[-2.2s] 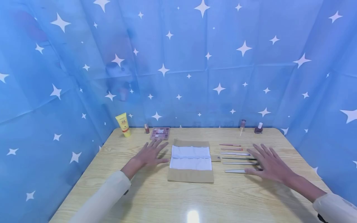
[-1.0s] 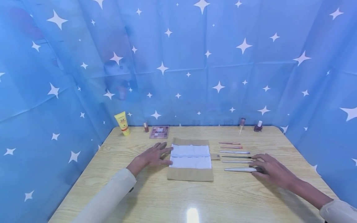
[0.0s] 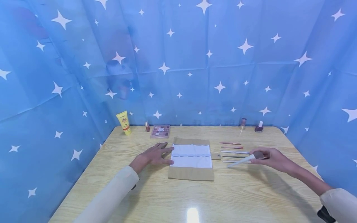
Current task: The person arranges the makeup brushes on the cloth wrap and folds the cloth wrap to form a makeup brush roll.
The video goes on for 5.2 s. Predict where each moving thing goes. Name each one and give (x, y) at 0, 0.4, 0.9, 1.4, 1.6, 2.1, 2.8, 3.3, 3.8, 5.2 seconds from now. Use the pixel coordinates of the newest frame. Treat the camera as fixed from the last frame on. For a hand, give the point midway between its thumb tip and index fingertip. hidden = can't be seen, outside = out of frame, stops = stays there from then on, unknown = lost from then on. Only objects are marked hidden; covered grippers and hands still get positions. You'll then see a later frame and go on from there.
large white powder brush: (246, 160) (242, 152) (225, 147) (207, 137) (202, 136) (189, 134) (178, 139) (176, 141) (176, 144) (177, 156)
right hand: (256, 157) (250, 147) (232, 135) (214, 127) (208, 125) (195, 124) (182, 130) (181, 132) (180, 135) (183, 150)

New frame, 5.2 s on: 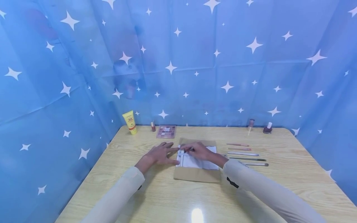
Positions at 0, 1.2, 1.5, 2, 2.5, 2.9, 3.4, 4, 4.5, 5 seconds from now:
right hand: (189, 150) (191, 153) (191, 152) (204, 147) (229, 144) (247, 150) (261, 159) (262, 164) (263, 166) (260, 156)

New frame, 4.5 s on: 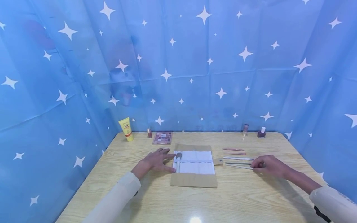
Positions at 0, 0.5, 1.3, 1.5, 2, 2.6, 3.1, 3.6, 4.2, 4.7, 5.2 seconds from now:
slim white brush with brown bristles: (244, 167) (242, 162) (227, 146) (220, 145) (204, 141) (190, 141) (186, 145) (185, 150) (185, 156) (185, 161) (185, 163)
right hand: (258, 169) (254, 159) (232, 137) (224, 135) (207, 131) (194, 130) (190, 134) (188, 140) (189, 145) (189, 151) (189, 155)

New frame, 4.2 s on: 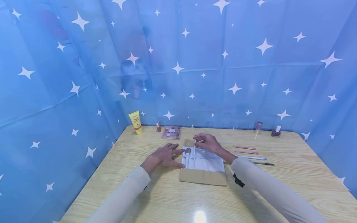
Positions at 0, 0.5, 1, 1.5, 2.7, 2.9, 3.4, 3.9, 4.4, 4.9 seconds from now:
slim white brush with brown bristles: (195, 152) (194, 158) stops
right hand: (199, 142) (199, 148) (199, 152) (201, 154) (234, 154) (242, 154) (258, 158) (270, 164) (274, 166) (276, 166)

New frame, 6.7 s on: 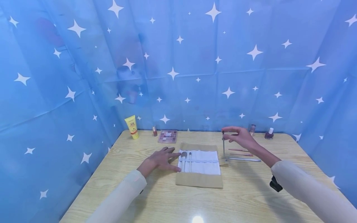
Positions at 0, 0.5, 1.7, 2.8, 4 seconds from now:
slim dark green brush: (224, 147) (208, 145) (198, 148) (198, 160) (198, 163)
right hand: (228, 133) (212, 131) (201, 136) (201, 149) (201, 155)

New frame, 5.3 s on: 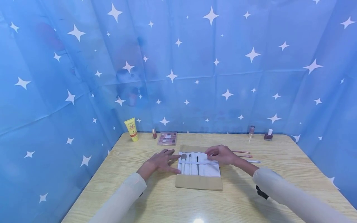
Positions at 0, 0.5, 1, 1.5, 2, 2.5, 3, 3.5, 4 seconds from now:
slim all-white brush: (247, 161) (247, 161) (247, 161) (247, 161) (247, 164) (247, 162) (248, 154) (248, 149) (237, 145)
right hand: (211, 156) (227, 152) (243, 152) (257, 158) (260, 162) (262, 160) (261, 149) (255, 139) (239, 134)

